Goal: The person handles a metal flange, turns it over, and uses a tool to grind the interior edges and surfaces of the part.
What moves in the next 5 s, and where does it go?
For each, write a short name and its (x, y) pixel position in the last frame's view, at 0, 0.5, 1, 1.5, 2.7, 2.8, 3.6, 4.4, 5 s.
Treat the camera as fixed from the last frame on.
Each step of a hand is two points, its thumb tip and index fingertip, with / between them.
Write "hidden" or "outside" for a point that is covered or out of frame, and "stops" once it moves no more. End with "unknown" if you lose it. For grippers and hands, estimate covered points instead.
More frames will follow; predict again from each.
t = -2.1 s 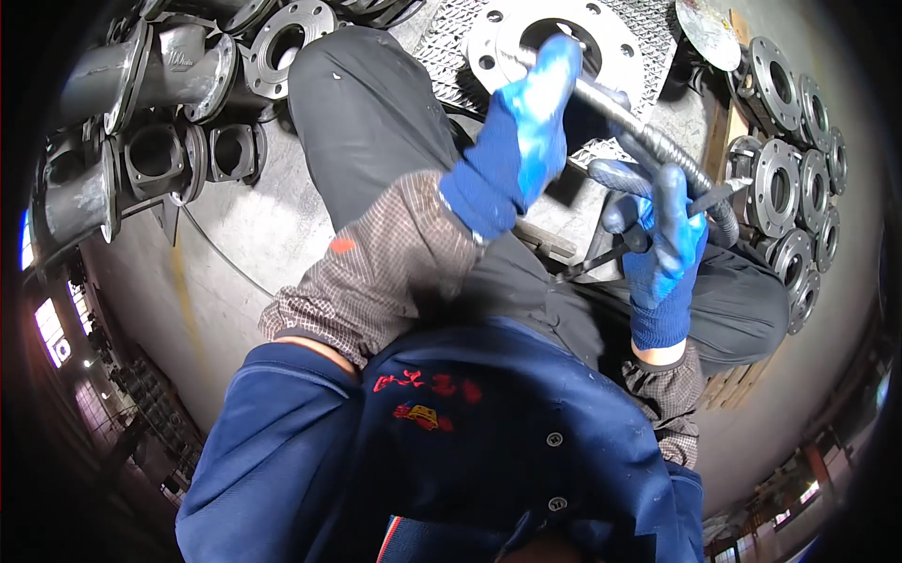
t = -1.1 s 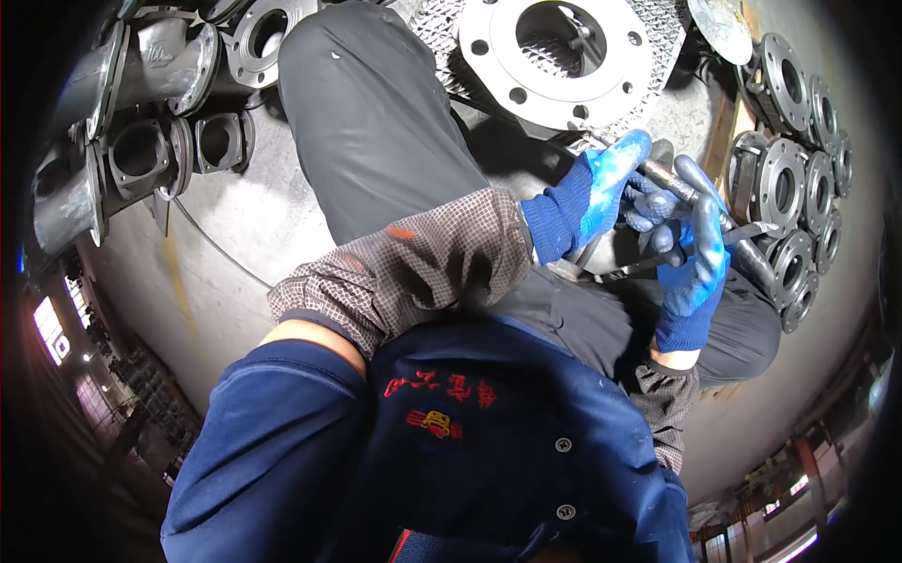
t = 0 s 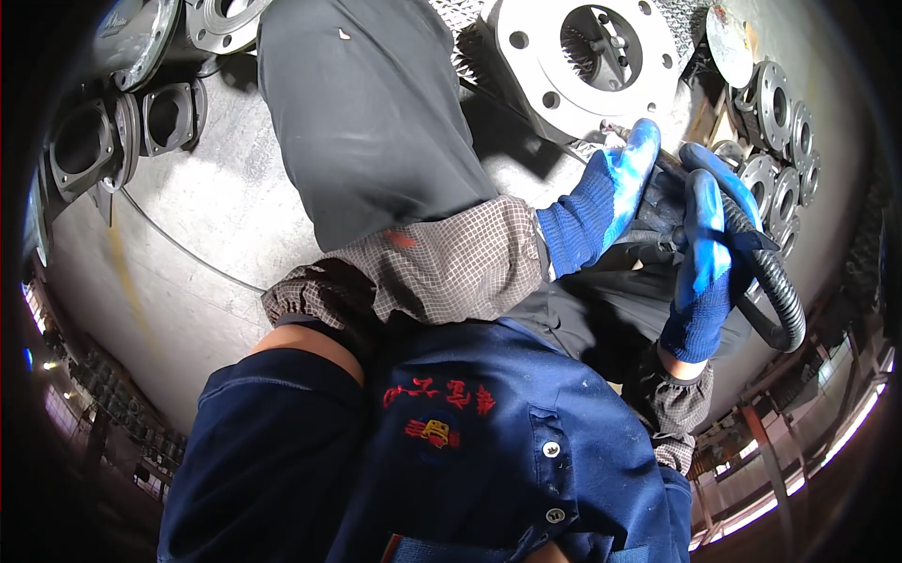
pencil grinder with ribbed hose: (671, 165) (675, 164) (649, 176) (633, 170) (639, 202) (636, 204) (619, 196) (616, 192) (630, 195)
flat metal scraper blade: (719, 241) (720, 251) hidden hidden hidden hidden (641, 273) (605, 312) (626, 293)
left hand: (656, 126)/(678, 141) (653, 129)/(670, 158) (620, 121)/(652, 152) (629, 214)/(638, 218) (619, 228)/(639, 169) (619, 229)/(634, 169) (590, 194)/(586, 166) (603, 193)/(592, 188) (619, 171)/(615, 187)
right hand: (695, 228)/(702, 204) (706, 244)/(712, 221) unknown

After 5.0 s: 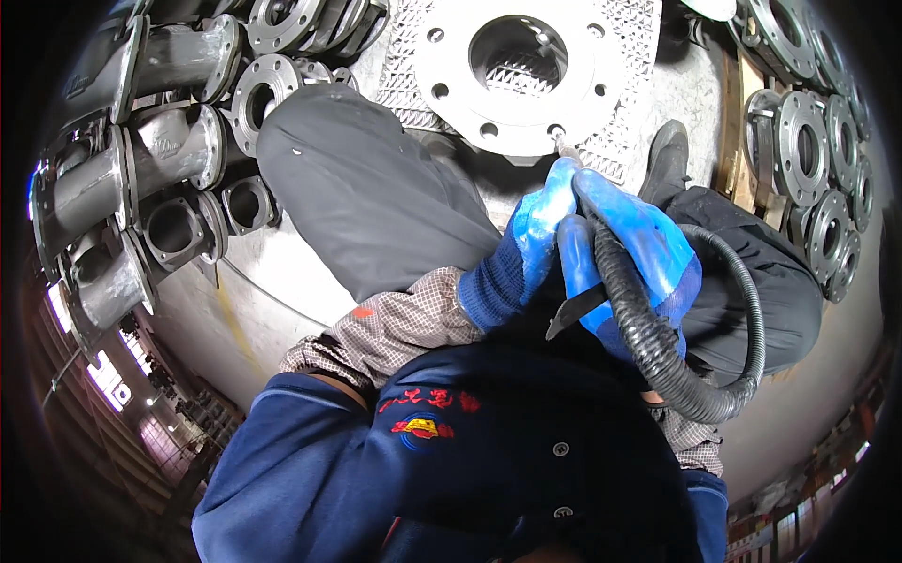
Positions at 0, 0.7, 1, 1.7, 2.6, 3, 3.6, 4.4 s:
flanged metal valve body: (517, 65) (517, 65) (517, 65) (517, 65) (491, 65) (494, 68) (507, 67) (516, 35)
pencil grinder with ribbed hose: (584, 197) (541, 79) (517, 72) (594, 26) (604, 42) (599, 49) (639, 31) (514, 72)
flat metal scraper blade: (581, 307) (709, 242) hidden hidden (615, 25) (608, 35) (656, 35) (578, 277)
left hand: (568, 175)/(590, 191) (537, 73)/(558, 44) (531, 104)/(543, 54) (497, 33)/(515, 22) (417, 33)/(403, 17) (428, 33)/(407, 7) (508, 26)/(503, 0) outside/(521, 26)
right hand: (585, 239)/(591, 177) (682, 174)/(604, 202) (616, 109)/(603, 81) (598, 58)/(613, 47) (584, 23)/(585, 38) (579, 35)/(577, 51) (610, 23)/(606, 36) (548, 90)/(514, 162)

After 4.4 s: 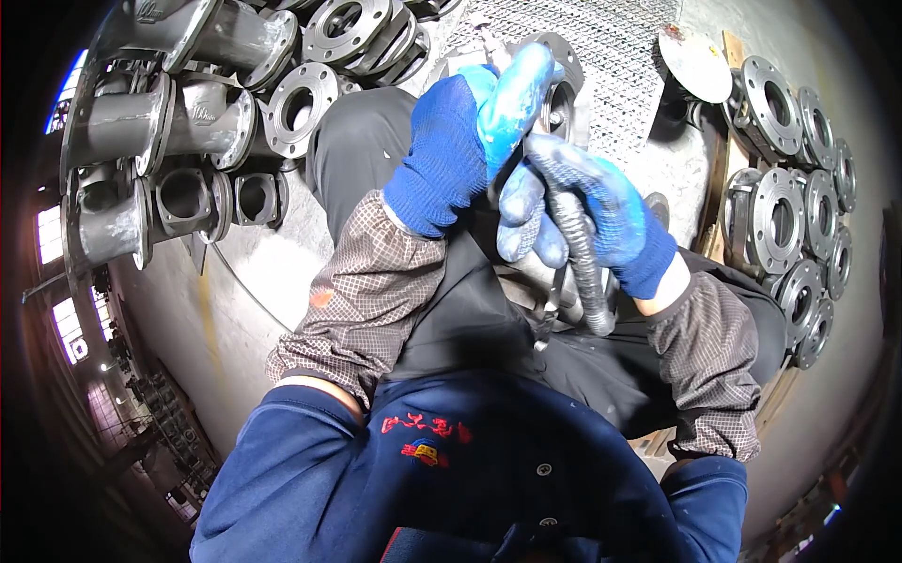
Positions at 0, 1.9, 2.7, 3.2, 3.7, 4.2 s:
flanged metal valve body: (536, 99) (499, 118) (507, 137) (512, 141) (516, 131) (520, 113)
pencil grinder with ribbed hose: (528, 127) (635, 138) (599, 185) (606, 161) (626, 129) (607, 74)
flat metal scraper blade: (554, 293) (666, 147) (621, 151) (638, 137) (656, 123) (652, 86)
left hand: (537, 69)/(540, 92) (479, 81)/(478, 50) (462, 99)/(451, 73) (459, 111)/(455, 95) (438, 83)/(443, 75) (456, 84)/(462, 100)
right hand: (551, 142)/(516, 195) (631, 131)/(619, 141) (591, 139)/(584, 150) (598, 121)/(581, 133) (631, 118)/(613, 123) (610, 75)/(606, 106)

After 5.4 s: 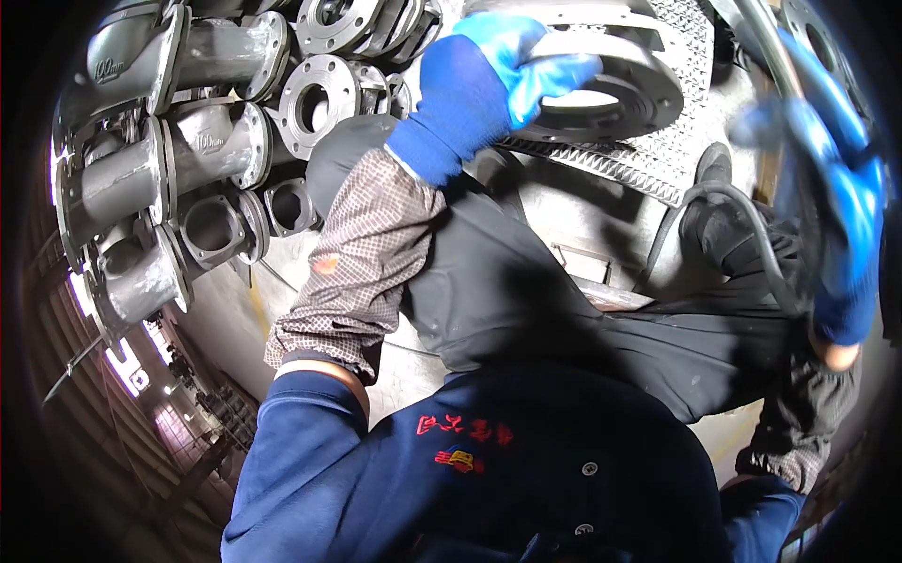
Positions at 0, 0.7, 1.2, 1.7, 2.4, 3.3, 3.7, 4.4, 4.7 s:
flanged metal valve body: (581, 70) (580, 56) (570, 48) (567, 46) (564, 44) (565, 48) (544, 52) (584, 51) (584, 89)
pencil grinder with ribbed hose: (782, 77) (635, 108) (635, 96) (613, 91) (601, 87) (624, 148) (740, 8) outside (684, 42)
flat metal scraper blade: (843, 99) (628, 119) (628, 93) (612, 81) (601, 76) (651, 145) hidden outside (729, 76)
left hand: (596, 74)/(583, 52) (530, 14)/(531, 6) (519, 20)/(530, 6) (513, 9)/(521, 4) (509, 0)/(516, 5) (492, 15)/(494, 4) (438, 18)/(445, 24) (548, 63)/(536, 52) (551, 78)/(546, 47)
right hand: (795, 142)/(775, 72) (657, 125)/(626, 98) (664, 112)/(633, 91) (638, 101)/(629, 93) (626, 93)/(596, 79) (646, 174)/(612, 135) (745, 22)/outside outside (679, 59)/(686, 31)

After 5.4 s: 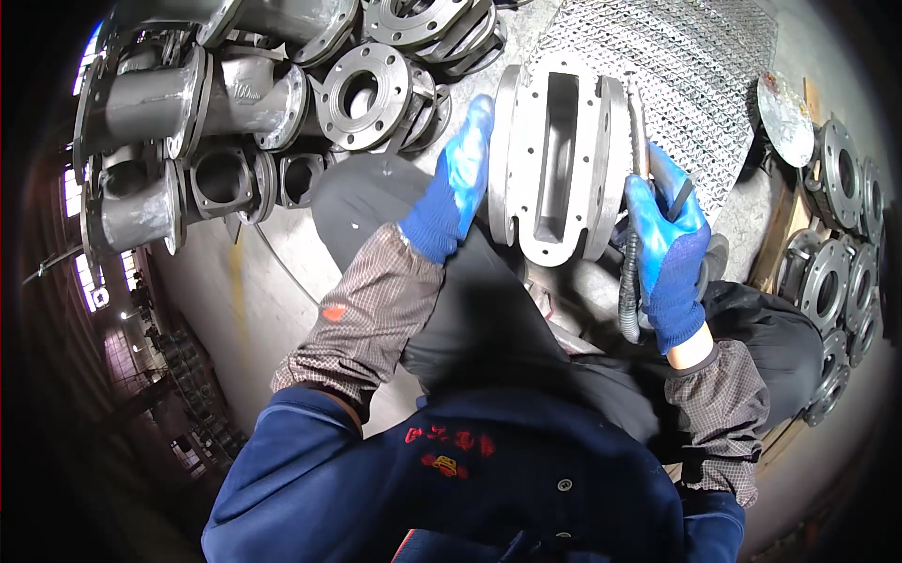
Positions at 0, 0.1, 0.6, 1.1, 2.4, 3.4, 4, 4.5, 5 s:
flanged metal valve body: (558, 162) (559, 162) (599, 167) (617, 179) (638, 175) (574, 155) (555, 146) (570, 136) (591, 132)
pencil grinder with ribbed hose: (638, 158) (642, 156) (664, 241) (684, 242) (701, 241) (658, 143) (637, 121) (653, 113) (669, 116)
flat metal scraper blade: (676, 205) (678, 202) (614, 286) (622, 298) (627, 283) (697, 170) (673, 127) (693, 102) (707, 99)
left hand: (473, 99)/(523, 106) (474, 104)/(532, 118) (557, 113)/(564, 114) (601, 146)/(609, 112) (636, 147)/(647, 93) (513, 112)/(528, 114) (482, 78)/(519, 68) (520, 64)/(539, 46) (528, 58)/(568, 49)
right hand: (637, 182)/(648, 147) (638, 177)/(648, 147) (669, 181)/(647, 169) (678, 191)/(665, 160) (698, 188)/(693, 156) (659, 163)/(652, 139) (642, 114)/(618, 114) (663, 91)/(640, 97) (682, 87)/(654, 84)

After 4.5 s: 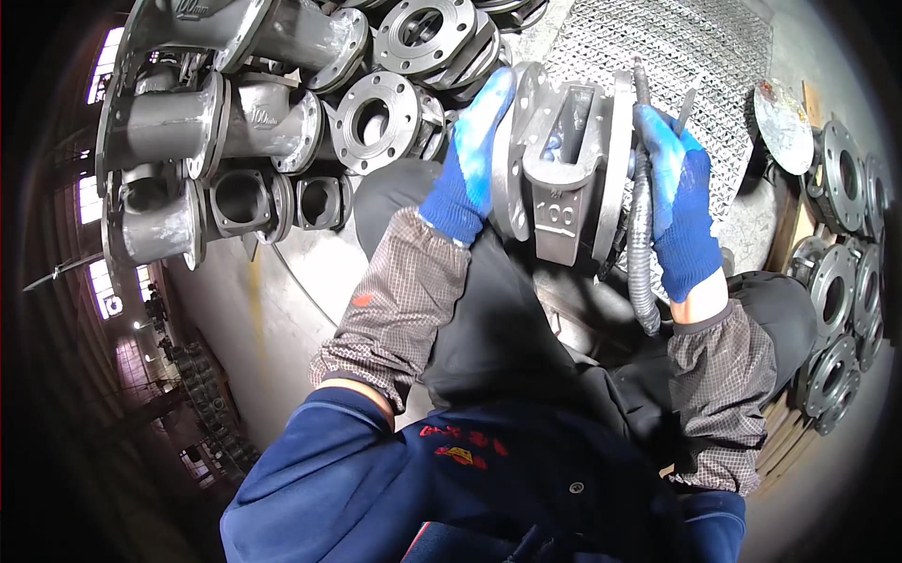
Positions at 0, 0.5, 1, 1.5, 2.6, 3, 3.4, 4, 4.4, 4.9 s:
flanged metal valve body: (564, 162) (583, 157) (573, 136) (582, 137) (611, 182) (621, 189) (620, 195) (617, 193) (620, 194) (613, 195)
pencil grinder with ribbed hose: (643, 134) (659, 135) (647, 129) (642, 166) (674, 241) (746, 189) (688, 251) (680, 238) (675, 239) (674, 245)
flat metal scraper blade: (681, 120) (696, 115) (680, 109) (672, 149) (699, 193) (791, 241) (745, 270) (730, 241) (724, 258) (728, 265)
left hand: (513, 96)/(532, 75) (520, 90)/(559, 76) (512, 56)/(558, 52) (525, 82)/(545, 76) (575, 109)/(598, 104) (596, 127)/(615, 117) (614, 157)/(614, 128) (619, 158)/(616, 125) (594, 146)/(604, 130) (614, 155)/(604, 123)
right hand: (650, 112)/(631, 118) (669, 106)/(644, 105) (651, 97)/(639, 103) (648, 135)/(639, 134) (675, 196)/(657, 186) (749, 213)/(736, 187) (713, 276)/(686, 283) (674, 286)/(674, 245) (689, 247)/(666, 275) (682, 273)/(665, 287)

